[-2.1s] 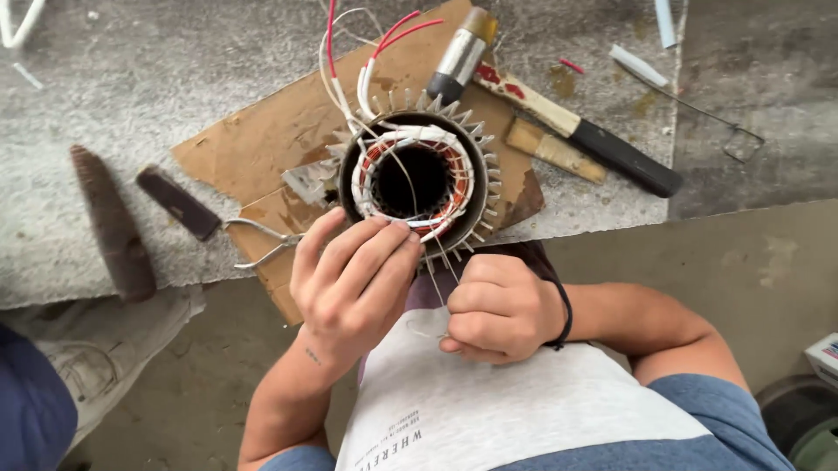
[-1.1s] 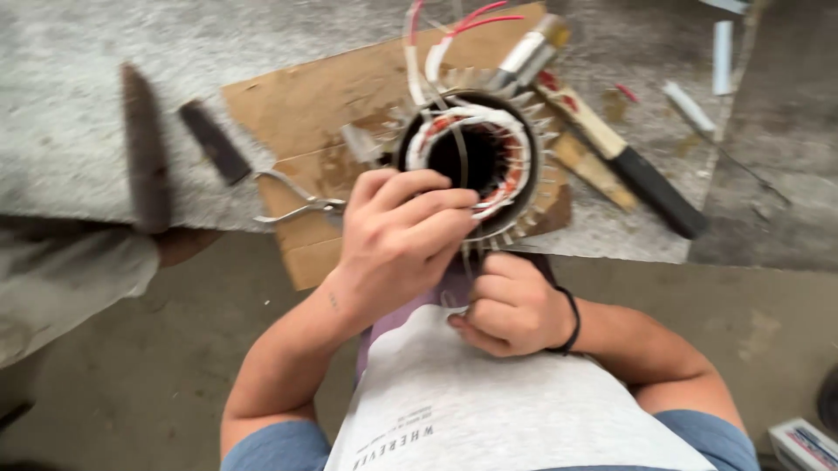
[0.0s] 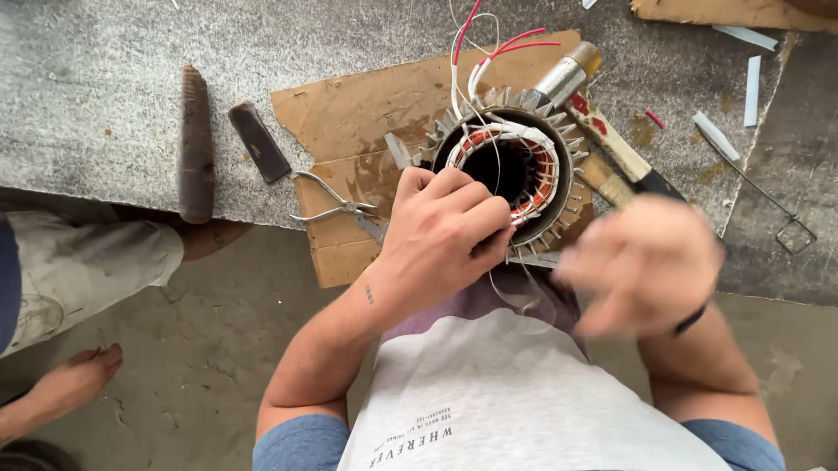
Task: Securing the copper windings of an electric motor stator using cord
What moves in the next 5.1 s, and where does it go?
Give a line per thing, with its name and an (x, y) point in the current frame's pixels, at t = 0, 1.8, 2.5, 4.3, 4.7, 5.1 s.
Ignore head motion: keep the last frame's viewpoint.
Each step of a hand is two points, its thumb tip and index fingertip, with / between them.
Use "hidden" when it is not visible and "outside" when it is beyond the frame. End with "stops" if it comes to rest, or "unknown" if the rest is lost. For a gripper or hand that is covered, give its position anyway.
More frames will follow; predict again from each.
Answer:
finned motor stator with copper windings: (504, 173) (525, 172) (499, 163) (534, 171) (521, 165) (517, 175)
white lacing cord: (504, 290) hidden (570, 195) (513, 218) (556, 241) (543, 255)
left hand: (506, 214)/(486, 231) (519, 188)/(520, 156) (534, 200)/(530, 211) (549, 241)/(529, 217) (518, 210)/(520, 223) (520, 218)/(523, 222)

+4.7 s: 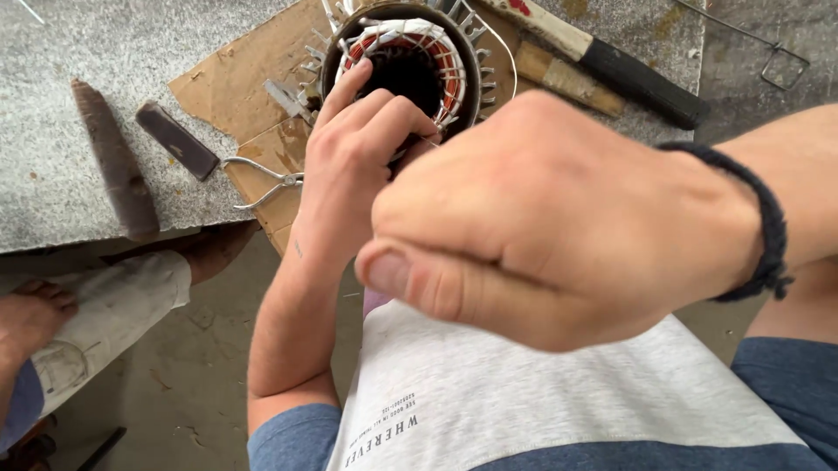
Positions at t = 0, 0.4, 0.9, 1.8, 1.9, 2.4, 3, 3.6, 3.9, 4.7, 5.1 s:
finned motor stator with copper windings: (401, 76) (401, 88) (396, 84) (398, 80) (400, 80) (381, 59) (399, 72) (404, 83) (404, 86) (410, 83) (413, 80)
white lacing cord: (429, 141) (421, 162) (431, 142) (460, 168) (460, 201) (479, 160) (526, 103) (458, 127) (453, 139) (447, 149) (453, 152)
left hand: (417, 128)/(424, 143) (422, 136)/(428, 140) (426, 136)/(430, 139) (444, 117)/(415, 135) (446, 115)/(418, 132) (445, 155)/(416, 171) (448, 176)/(416, 181) (414, 144)/(394, 188) (415, 149)/(397, 191) (411, 157)/(397, 191) (418, 164)/(400, 195)
right hand: (382, 268)/(454, 276) (406, 275)/(466, 281) (435, 274)/(474, 278) (460, 444)/(494, 346) (472, 454)/(512, 351) (591, 315)/(582, 273) (724, 210)/(694, 236) (437, 178)/(429, 129) (441, 173)/(434, 134) (431, 129)/(427, 138) (422, 128)/(421, 132)

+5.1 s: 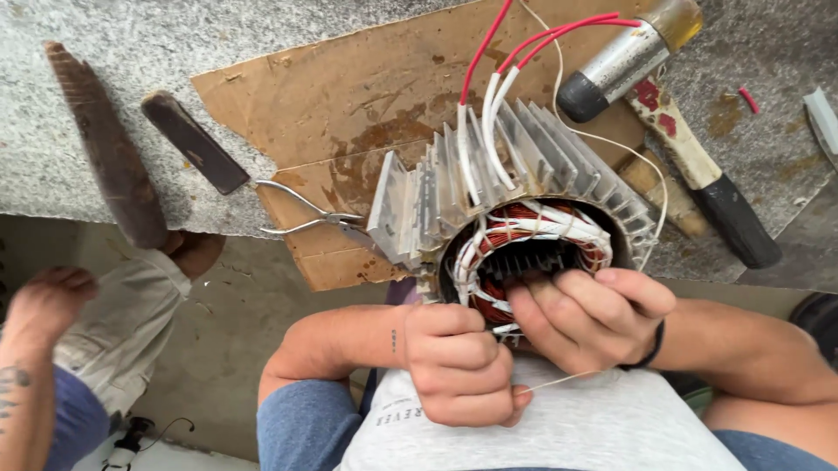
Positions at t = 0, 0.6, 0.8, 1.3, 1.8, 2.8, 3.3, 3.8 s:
finned motor stator with copper windings: (524, 233) (530, 284) (528, 303) (520, 353) (503, 343) (489, 342) (490, 368) (503, 385)
white lacing cord: (560, 381) (558, 392) (669, 302) (572, 386) (609, 350) hidden hidden hidden
flat light wooden wedge: (664, 196) (664, 196) (669, 217) (680, 266) (580, 454) hidden hidden hidden
left hand: (524, 394)/(487, 387) (546, 423)/(489, 413) (567, 397)/(493, 380) (572, 394)/(491, 359) (584, 385)/(518, 332) (590, 353)/(610, 350) (565, 349)/(547, 353) (554, 342)/(497, 350)
right hand: (527, 316)/(513, 286) (650, 288)/(673, 232) (667, 218)/(673, 194) (667, 282)/(673, 252) outside (552, 375)/(592, 373) (514, 459)/(562, 451) outside/(618, 450)

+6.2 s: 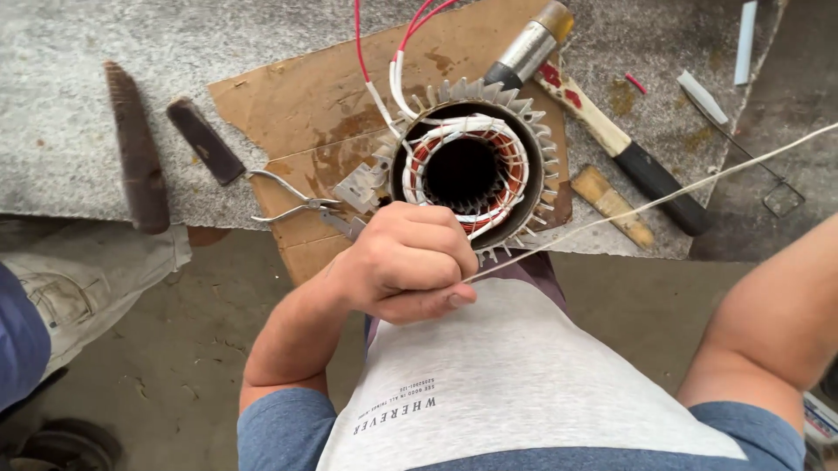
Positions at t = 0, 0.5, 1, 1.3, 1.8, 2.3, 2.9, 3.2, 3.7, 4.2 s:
finned motor stator with copper windings: (465, 170) (465, 170) (465, 170) (465, 170) (465, 170) (465, 170) (460, 239) (462, 235) (447, 146) (471, 149)
white lacing cord: (589, 225) (594, 209) (588, 190) (518, 177) (525, 205) (533, 167) (528, 198) (525, 213) (521, 239) (489, 293)
copper wire lacing needle: hidden hidden hidden (534, 267) (532, 263) (646, 243) (630, 185) hidden hidden hidden
left hand: (477, 291)/(446, 297) (479, 209)/(455, 236) (468, 193)/(460, 223) (470, 198)/(504, 209) (486, 230)/(444, 224) (448, 211)/(461, 221) (430, 199)/(433, 206) (432, 200)/(426, 203) (456, 271)/(422, 254) (491, 320)/(450, 303)

